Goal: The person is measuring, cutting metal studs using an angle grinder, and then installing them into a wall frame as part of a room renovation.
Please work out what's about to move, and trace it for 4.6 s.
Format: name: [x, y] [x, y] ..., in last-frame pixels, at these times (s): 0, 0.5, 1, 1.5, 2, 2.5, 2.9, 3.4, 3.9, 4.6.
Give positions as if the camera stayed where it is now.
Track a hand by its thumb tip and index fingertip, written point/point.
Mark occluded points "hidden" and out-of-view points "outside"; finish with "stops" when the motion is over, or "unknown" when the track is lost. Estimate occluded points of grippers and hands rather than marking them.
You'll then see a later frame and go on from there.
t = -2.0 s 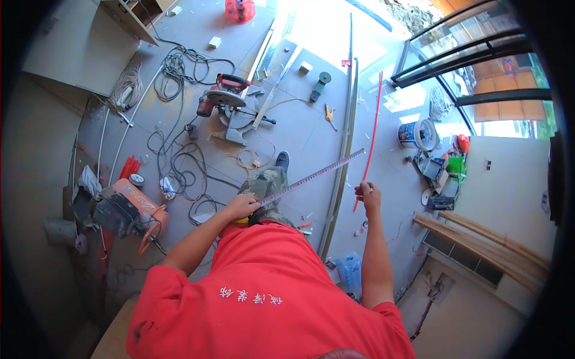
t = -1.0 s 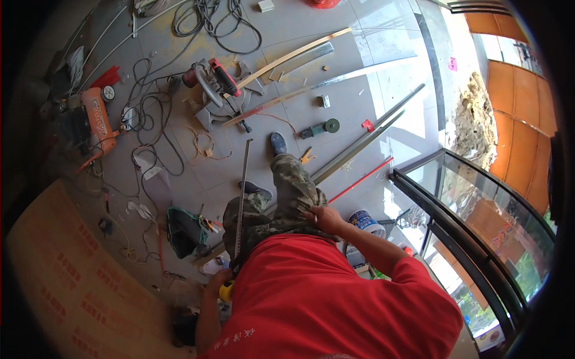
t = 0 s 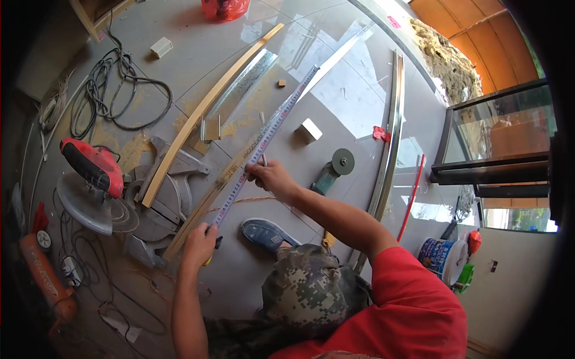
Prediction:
yellow tape measure: [206, 254] [163, 281] [168, 282] [170, 286] [169, 289] [172, 288] [172, 288] [171, 288] [170, 288] [180, 284]
white pencil: [264, 161] [298, 100] [292, 106] [268, 145] [180, 241] [178, 244] [178, 242] [178, 240] [178, 238] [268, 140]
metal stud with red label: [268, 128] [268, 128] [268, 128] [250, 147] [232, 168] [233, 167] [231, 167] [233, 167] [231, 166] [258, 134]
left hand: [214, 227]/[209, 237] [166, 266]/[164, 272] [171, 265]/[169, 273] [171, 266]/[171, 269] [171, 266]/[171, 270] [173, 268]/[172, 273] [172, 268]/[171, 270] [172, 266]/[171, 269] [171, 264]/[170, 268] [188, 261]/[184, 271]
right hand: [248, 166]/[249, 176] [290, 104]/[290, 111] [281, 110]/[282, 119] [260, 129]/[263, 152] [173, 251]/[173, 249] [174, 253]/[176, 252] [172, 252]/[173, 249] [171, 248]/[173, 247] [172, 249]/[174, 247] [275, 124]/[264, 131]

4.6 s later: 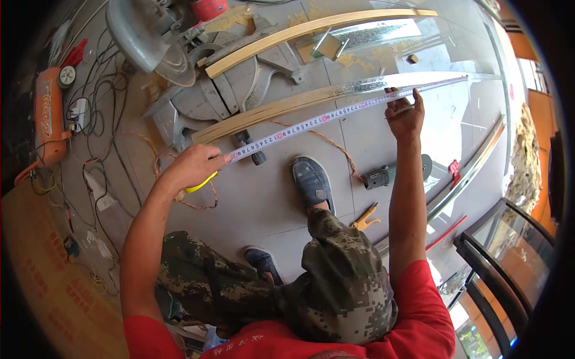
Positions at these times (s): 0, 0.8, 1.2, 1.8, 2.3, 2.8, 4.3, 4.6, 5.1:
yellow tape measure: [201, 181] [214, 178] [205, 199] [219, 156] [239, 128] [230, 123] [181, 153] stops
white pencil: [395, 101] [388, 97] [385, 89] [382, 80] [385, 77] [401, 61] [284, 78] [246, 100] [230, 110]
metal stud with red label: [359, 88] [355, 74] [352, 74] [375, 71] [391, 66] [384, 62] [338, 72] [325, 78] [313, 81]
left hand: [231, 159]/[216, 169] [236, 157]/[226, 165] [225, 176]/[217, 185] [240, 131]/[231, 142] [263, 105]/[250, 118] [258, 99]/[242, 108] [203, 134]/[197, 134] [204, 136]/[195, 136] [202, 139]/[193, 138]
right hand: [413, 92]/[398, 89] [373, 89]/[364, 98] [371, 84]/[365, 82] [369, 68]/[367, 79] [378, 67]/[372, 75] [395, 58]/[387, 61] [261, 77]/[259, 86] [229, 111]/[229, 111] [216, 119]/[218, 120]

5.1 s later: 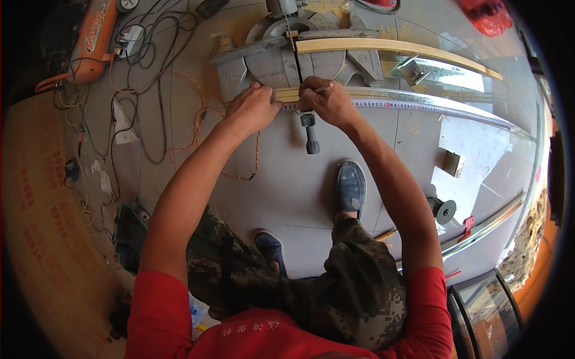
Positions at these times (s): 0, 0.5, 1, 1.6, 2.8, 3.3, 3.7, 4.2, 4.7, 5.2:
yellow tape measure: [253, 113] [254, 114] [251, 113] [293, 160] [393, 166] [450, 156] [480, 161] [410, 227] [409, 232] [409, 232]
white pencil: [322, 89] [324, 87] [323, 87] [392, 178] [423, 180] hidden hidden hidden hidden hidden
metal stud with red label: [402, 97] [400, 96] [400, 96] [414, 102] [463, 132] [488, 168] [473, 166] [476, 168] [485, 147] [486, 156]
green angle grinder: [436, 208] [436, 208] [436, 208] [436, 208] [436, 208] [436, 208] [436, 208] [436, 208] [441, 202] [453, 211]
left hand: [279, 105]/[266, 101] [278, 106]/[264, 103] [279, 104]/[263, 102] [337, 146]/[321, 145] [387, 128]/[409, 107] [421, 168]/[419, 159] [406, 164]/[411, 151] [442, 161]/[441, 156] [473, 143]/[472, 141] [446, 200]/[451, 190]
right hand: [306, 91]/[304, 93] [305, 89]/[302, 91] [304, 90]/[303, 90] [390, 170]/[370, 174] [427, 169]/[420, 164] [476, 171]/[469, 161] [502, 184]/[493, 176] [420, 229]/[426, 235] [440, 199]/[433, 205] [451, 204]/[445, 206]

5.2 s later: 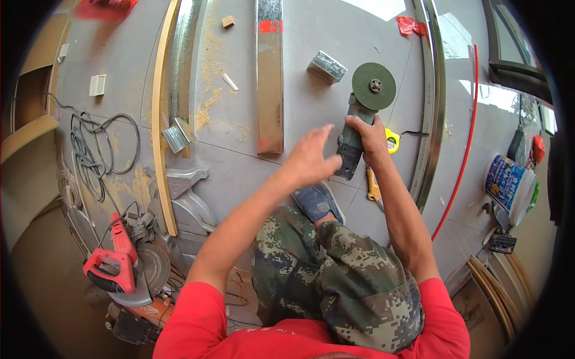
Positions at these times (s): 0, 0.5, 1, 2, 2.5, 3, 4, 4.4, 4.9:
metal stud with red label: [270, 20] [270, 20] [270, 20] [270, 20] [270, 20] [270, 20] [311, 5] [343, 17] [343, 17]
green angle grinder: [360, 121] [409, 193] [432, 229] [422, 199] [426, 195] [424, 183] [424, 164] [440, 151] [402, 152]
left hand: [329, 149]/[323, 122] [388, 267]/[374, 227] [356, 287]/[357, 270] [381, 261]/[403, 249] [376, 256]/[395, 244] [378, 253]/[393, 242] [318, 105]/[299, 98] [357, 71]/[346, 67] [356, 51]/[350, 52]
right hand: [350, 118]/[356, 116] [407, 207]/[397, 198] [448, 233]/[441, 225] [426, 200]/[422, 197] [426, 193]/[421, 191] [423, 187]/[419, 184] [431, 161]/[427, 158] [439, 154]/[440, 146] [402, 157]/[403, 148]

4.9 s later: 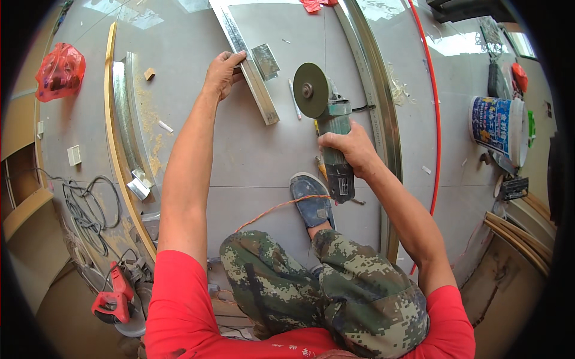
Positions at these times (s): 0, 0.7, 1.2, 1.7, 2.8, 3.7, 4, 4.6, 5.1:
metal stud with red label: [229, 27] [223, 29] [223, 35] [221, 36] [226, 40] [226, 36] [225, 34] [224, 27] [224, 27]
green angle grinder: [333, 135] [314, 151] [312, 154] [312, 157] [313, 156] [310, 148] [310, 148] [310, 138] [307, 134]
left hand: [245, 53]/[244, 57] [237, 54]/[236, 60] [237, 54]/[234, 62] [237, 54]/[234, 62] [239, 53]/[235, 62] [242, 51]/[239, 58] stops
right hand: [324, 141]/[329, 130] [306, 164]/[314, 148] [304, 167]/[317, 145] [305, 169]/[316, 148] [306, 168]/[314, 152] [302, 160]/[310, 147] [303, 159]/[311, 147] [301, 149]/[310, 136] [298, 144]/[306, 132]

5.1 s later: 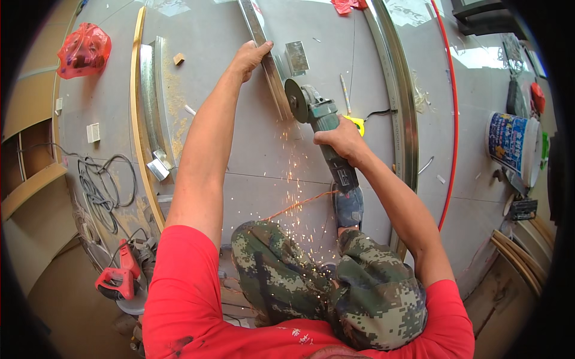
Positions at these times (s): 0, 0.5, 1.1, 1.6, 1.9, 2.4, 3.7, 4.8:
metal stud with red label: [254, 20] [255, 17] [245, 18] [228, 27] [230, 36] [229, 35] [227, 35] [223, 33]
green angle grinder: [327, 131] [326, 126] [337, 134] [321, 145] [314, 150] [312, 152] [308, 151] [303, 143]
left hand: [272, 43]/[267, 49] [271, 41]/[267, 47] [249, 50]/[246, 49] [254, 59]/[214, 52] [252, 57]/[214, 52] [252, 57]/[215, 53] [253, 57]/[212, 54] [252, 59]/[211, 57]
right hand: [318, 139]/[327, 129] [316, 135]/[325, 125] [328, 142]/[334, 134] [312, 156]/[321, 144] [305, 163]/[313, 149] [302, 165]/[311, 151] [299, 161]/[309, 150] [294, 152]/[303, 143]

